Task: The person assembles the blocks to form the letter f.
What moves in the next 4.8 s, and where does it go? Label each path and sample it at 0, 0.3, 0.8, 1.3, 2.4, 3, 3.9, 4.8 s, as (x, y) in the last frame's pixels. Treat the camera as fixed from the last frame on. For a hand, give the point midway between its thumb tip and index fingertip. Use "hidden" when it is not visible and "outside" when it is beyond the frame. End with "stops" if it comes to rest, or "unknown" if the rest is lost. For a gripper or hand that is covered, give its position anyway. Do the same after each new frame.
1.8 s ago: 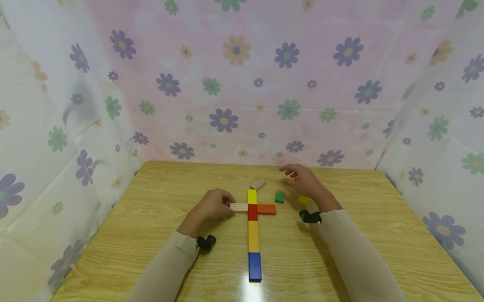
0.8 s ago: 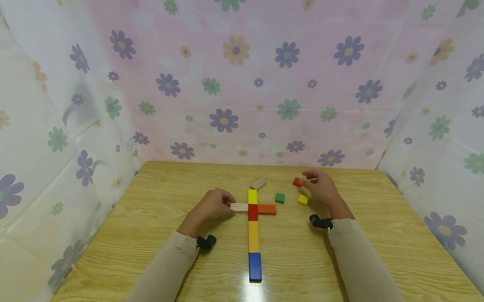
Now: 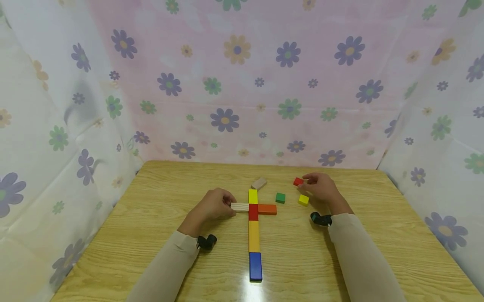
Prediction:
small red block: (298, 182) (298, 182) (298, 181) (298, 181) (298, 180) (297, 179) (291, 180) (279, 180)
right hand: (305, 183) (305, 183) (305, 184) (305, 184) (305, 182) (304, 181) (298, 180) (285, 181)

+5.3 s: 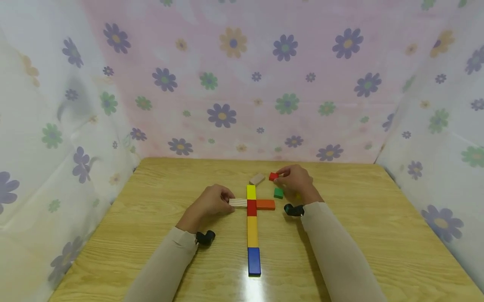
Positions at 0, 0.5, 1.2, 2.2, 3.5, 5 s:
right hand: (280, 177) (278, 177) (276, 177) (276, 176) (284, 179) (285, 194)

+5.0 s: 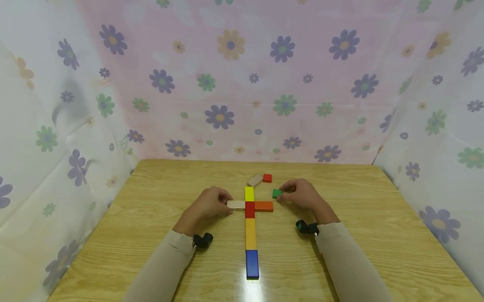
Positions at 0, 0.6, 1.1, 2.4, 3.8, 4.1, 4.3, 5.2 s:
small green block: (277, 194) (278, 192) (277, 191) (278, 180) stops
right hand: (283, 195) (284, 195) (283, 194) (285, 183) stops

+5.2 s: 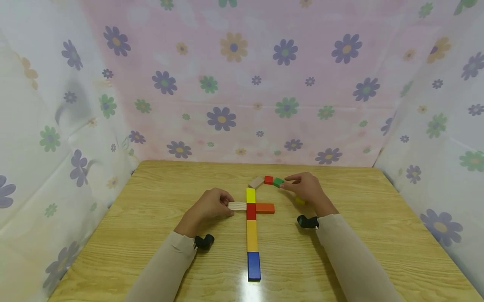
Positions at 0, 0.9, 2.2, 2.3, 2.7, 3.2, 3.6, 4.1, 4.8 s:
right hand: (287, 183) (304, 186) (308, 198) (308, 199) (308, 200) (308, 200) (309, 200) (308, 199) (305, 198)

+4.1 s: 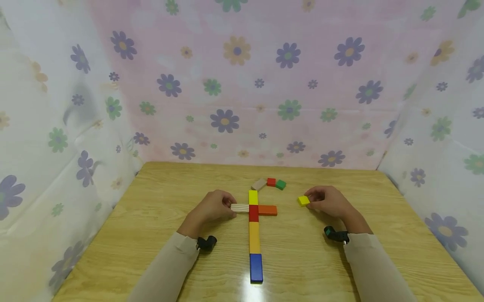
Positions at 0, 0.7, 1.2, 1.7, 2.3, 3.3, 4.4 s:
small yellow block: (303, 200) (300, 198) (296, 195) (293, 193) (290, 192) stops
right hand: (310, 201) (307, 200) (304, 196) (301, 194) (298, 193) stops

